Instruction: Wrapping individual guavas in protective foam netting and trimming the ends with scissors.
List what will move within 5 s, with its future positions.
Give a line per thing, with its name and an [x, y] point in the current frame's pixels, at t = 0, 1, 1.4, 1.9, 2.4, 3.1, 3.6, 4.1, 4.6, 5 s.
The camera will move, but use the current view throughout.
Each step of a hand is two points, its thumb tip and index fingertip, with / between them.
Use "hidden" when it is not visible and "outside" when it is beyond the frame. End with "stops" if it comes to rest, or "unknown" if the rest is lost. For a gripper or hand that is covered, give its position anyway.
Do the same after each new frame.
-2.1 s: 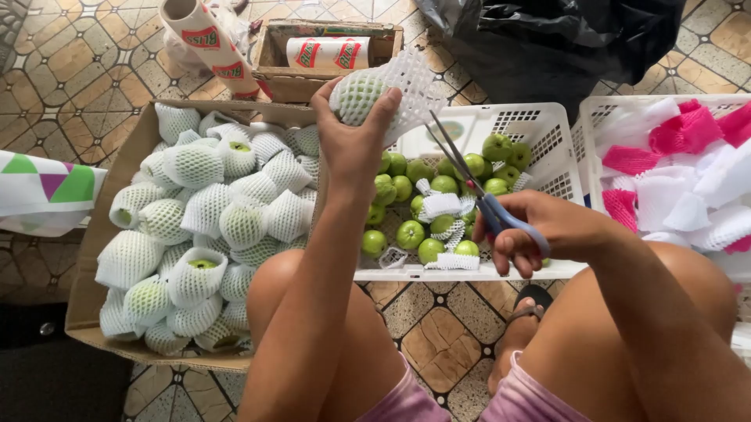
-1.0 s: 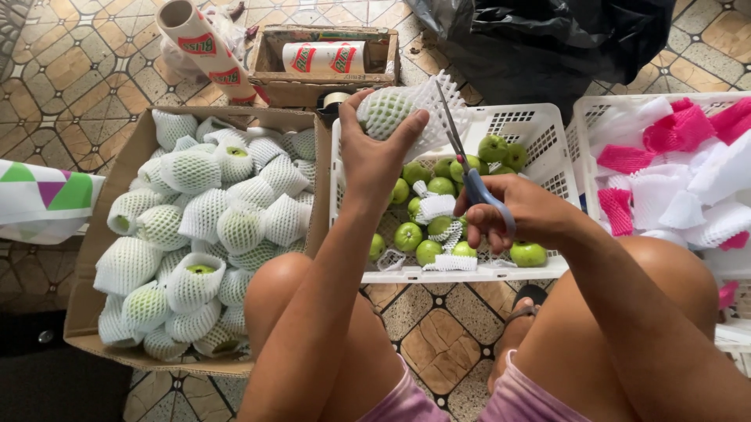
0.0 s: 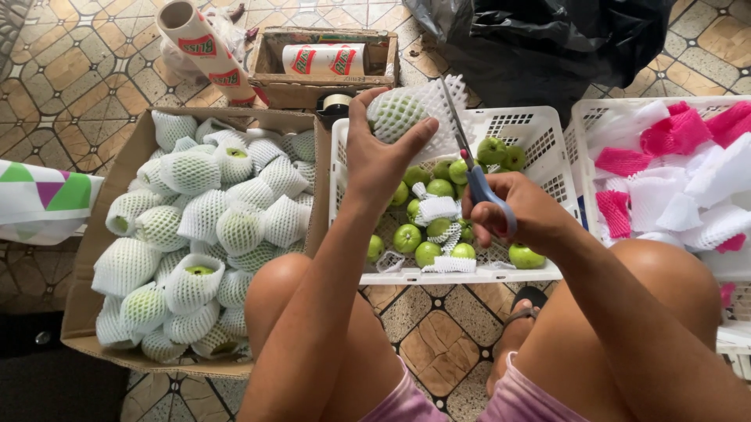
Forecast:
guava in white foam net: [406, 117] [416, 121] [418, 123] [419, 126] [416, 128] [442, 131] [451, 133] [425, 133] [359, 104] [369, 108]
blue-handled scissors: [466, 156] [474, 153] [476, 150] [473, 149] [477, 165] [535, 141] [550, 134] [541, 129] [447, 191] [444, 179]
left hand: [444, 125]/[391, 89] [452, 135]/[404, 89] [453, 141]/[407, 92] [456, 146]/[414, 97] [452, 144]/[409, 93] [474, 160]/[413, 84] [459, 139]/[423, 92] [417, 114]/[401, 114] [360, 79]/[325, 87] [380, 89]/[344, 89]
right hand: [468, 212]/[467, 215] [486, 212]/[470, 214] [480, 209]/[467, 210] [474, 208]/[478, 212] [492, 225]/[448, 214] [478, 172]/[454, 165] [479, 158]/[478, 141] [463, 176]/[483, 146] [451, 257]/[442, 239] [446, 239]/[441, 229]

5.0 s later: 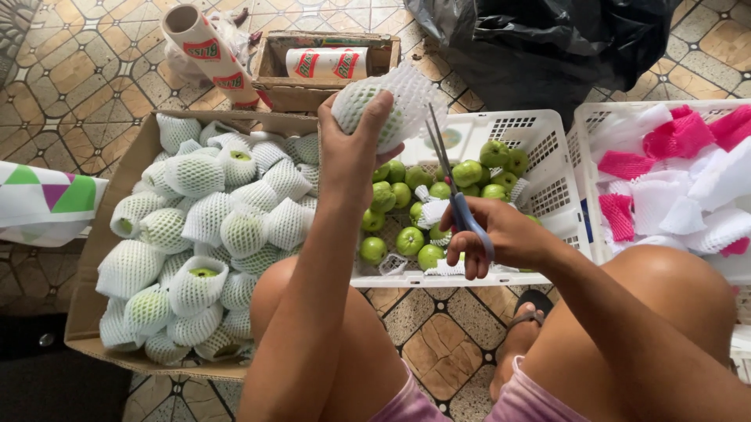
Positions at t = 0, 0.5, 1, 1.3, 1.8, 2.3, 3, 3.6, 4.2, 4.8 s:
guava in white foam net: [375, 110] [390, 114] [389, 114] [398, 117] [399, 115] [398, 114] [402, 118] [391, 112] [397, 116] [374, 110]
blue-handled scissors: [449, 182] [455, 172] [455, 172] [458, 171] [460, 165] [461, 160] [462, 175] [466, 188] [469, 172] [472, 184]
left hand: [387, 91]/[350, 91] [412, 101]/[366, 92] [412, 105]/[366, 91] [422, 114]/[376, 90] [426, 113]/[379, 91] [425, 110]/[380, 88] [432, 123]/[388, 84] [417, 127]/[372, 78] [424, 131]/[378, 87] [388, 98]/[346, 82]
right hand: [451, 241]/[445, 232] [452, 233]/[446, 222] [459, 231]/[453, 227] [466, 233]/[451, 226] [463, 223]/[456, 225] [452, 221]/[455, 221] [467, 237]/[444, 219] [493, 251]/[450, 229] [485, 241]/[453, 223] [496, 258]/[468, 236]

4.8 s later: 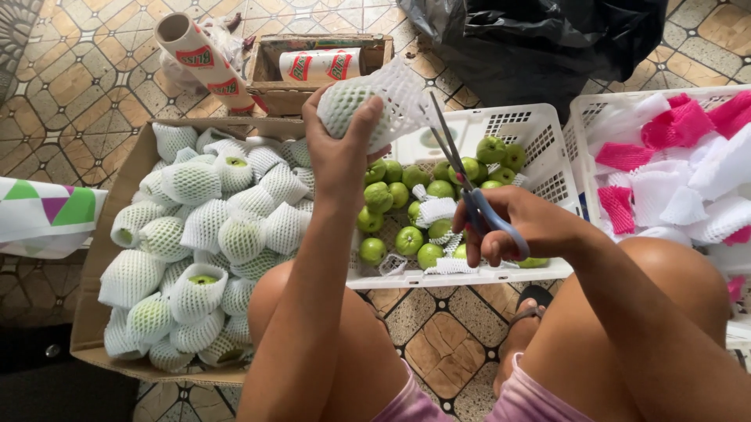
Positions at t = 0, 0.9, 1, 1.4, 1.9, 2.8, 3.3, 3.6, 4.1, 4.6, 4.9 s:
guava in white foam net: [361, 108] [374, 117] [376, 118] [376, 116] [380, 119] [386, 121] [384, 121] [391, 122] [386, 119] [360, 109] [362, 113]
blue-handled scissors: [462, 179] [453, 174] [453, 173] [453, 171] [451, 166] [445, 165] [446, 162] [447, 160] [445, 159] [465, 157] [496, 138]
left hand: [374, 96]/[333, 81] [385, 101]/[347, 95] [388, 102]/[350, 96] [391, 102]/[351, 93] [403, 111]/[361, 96] [407, 113]/[366, 95] [408, 115]/[368, 95] [413, 119]/[372, 96] [410, 115]/[366, 96] [374, 98]/[338, 101] [368, 100]/[344, 107]
right hand: [488, 253]/[461, 232] [463, 246]/[464, 232] [459, 244]/[462, 230] [457, 239]/[461, 229] [458, 234]/[461, 227] [453, 230]/[460, 228] [446, 220]/[454, 225] [449, 215]/[450, 220] [442, 216]/[441, 217] [475, 221]/[442, 212] [518, 209]/[450, 187]

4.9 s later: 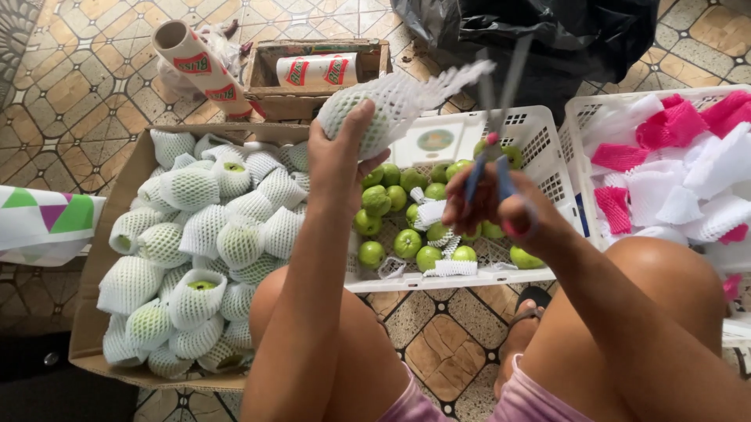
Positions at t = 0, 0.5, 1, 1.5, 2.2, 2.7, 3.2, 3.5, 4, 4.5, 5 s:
guava in white foam net: [361, 116] [334, 108] [345, 109] [371, 115] [391, 122] [394, 121] [398, 124] [397, 122] stops
blue-handled scissors: [493, 140] [500, 156] [512, 161] [477, 174] [466, 159] [457, 151] stops
left hand: [367, 103]/[344, 111] [338, 103]/[316, 101] [346, 102]/[326, 105] [384, 104]/[347, 100] [410, 117]/[370, 105] [415, 117]/[373, 102] [419, 123]/[377, 102] [417, 122]/[375, 103] [417, 122]/[378, 103] [414, 120]/[372, 103] [411, 118]/[371, 103]
right hand: [515, 209]/[449, 188] [505, 213]/[506, 211] [528, 229]/[518, 215] [512, 235]/[502, 230] [473, 226]/[477, 217] [455, 214]/[462, 210] [463, 211]/[469, 213] [468, 211]/[468, 214] [468, 209]/[478, 211] [460, 213]/[470, 213] [454, 212]/[465, 213]

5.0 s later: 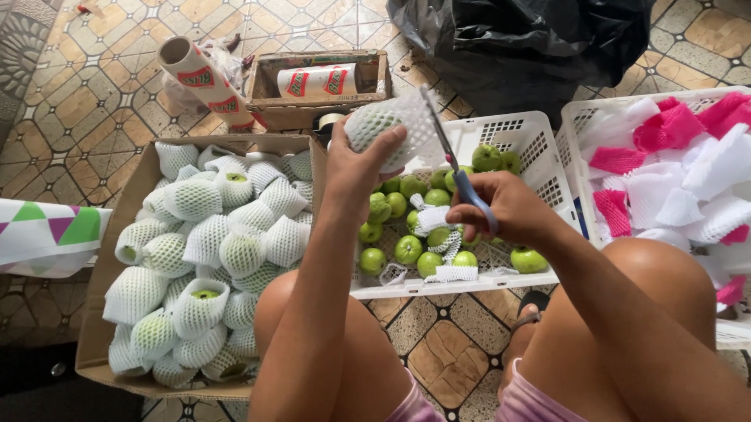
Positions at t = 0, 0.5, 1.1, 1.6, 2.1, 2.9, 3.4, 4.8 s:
guava in white foam net: [385, 129] [369, 128] [358, 125] [374, 129] [381, 133] [367, 128] [385, 130] [409, 135]
blue-handled scissors: [451, 159] [455, 174] [460, 194] [447, 176] [448, 168] [443, 172] [455, 167] [461, 157]
left hand: [401, 127]/[364, 113] [377, 116]/[352, 115] [358, 110]/[339, 118] [380, 118]/[357, 125] [393, 122]/[364, 126] [377, 115]/[351, 121] [397, 117]/[367, 121] [425, 128]/[388, 123]
right hand: [447, 217]/[458, 218] [458, 241]/[454, 229] [478, 255]/[481, 250] [450, 231]/[464, 231] [448, 211]/[464, 223] [445, 219]/[460, 227] [449, 206]/[465, 223] [452, 189]/[462, 208]

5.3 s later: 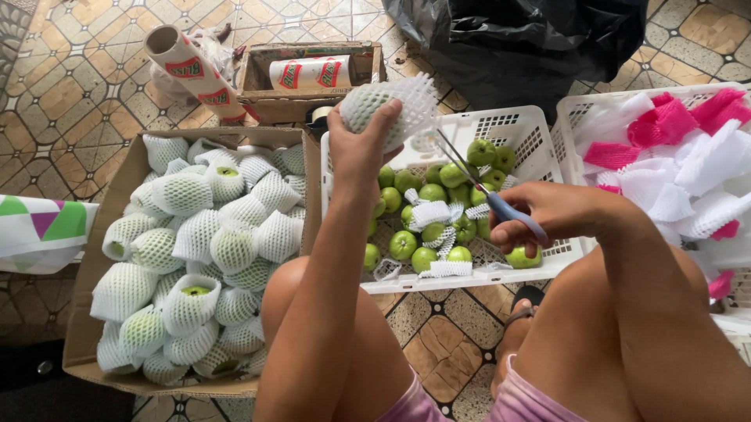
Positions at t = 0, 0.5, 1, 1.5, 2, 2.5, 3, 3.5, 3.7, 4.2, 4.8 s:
guava in white foam net: [379, 111] [379, 110] [396, 115] [402, 114] [399, 113] [404, 116] [402, 115] [410, 125] [410, 124] [416, 120] [402, 109]
blue-handled scissors: [479, 188] [490, 164] [477, 157] [467, 147] [463, 145] [463, 142] [465, 138] [464, 140] [466, 140] [470, 138] [465, 145]
left hand: [394, 107]/[360, 100] [379, 95]/[364, 96] [408, 98]/[372, 92] [423, 110]/[381, 83] [426, 110]/[381, 83] [434, 113]/[388, 85] [420, 106]/[380, 93] [384, 93]/[399, 104] [382, 93]/[402, 106] [381, 90]/[419, 115] [402, 97]/[383, 92]
right hand: [493, 242]/[500, 240] [525, 228]/[495, 216] [499, 213]/[490, 216] [476, 204]/[473, 207] [467, 200]/[472, 204] [460, 188]/[466, 201] [462, 188]/[472, 196] [461, 193]/[471, 198] [461, 196]/[469, 198] [465, 194]/[470, 194] [464, 207]/[470, 202]

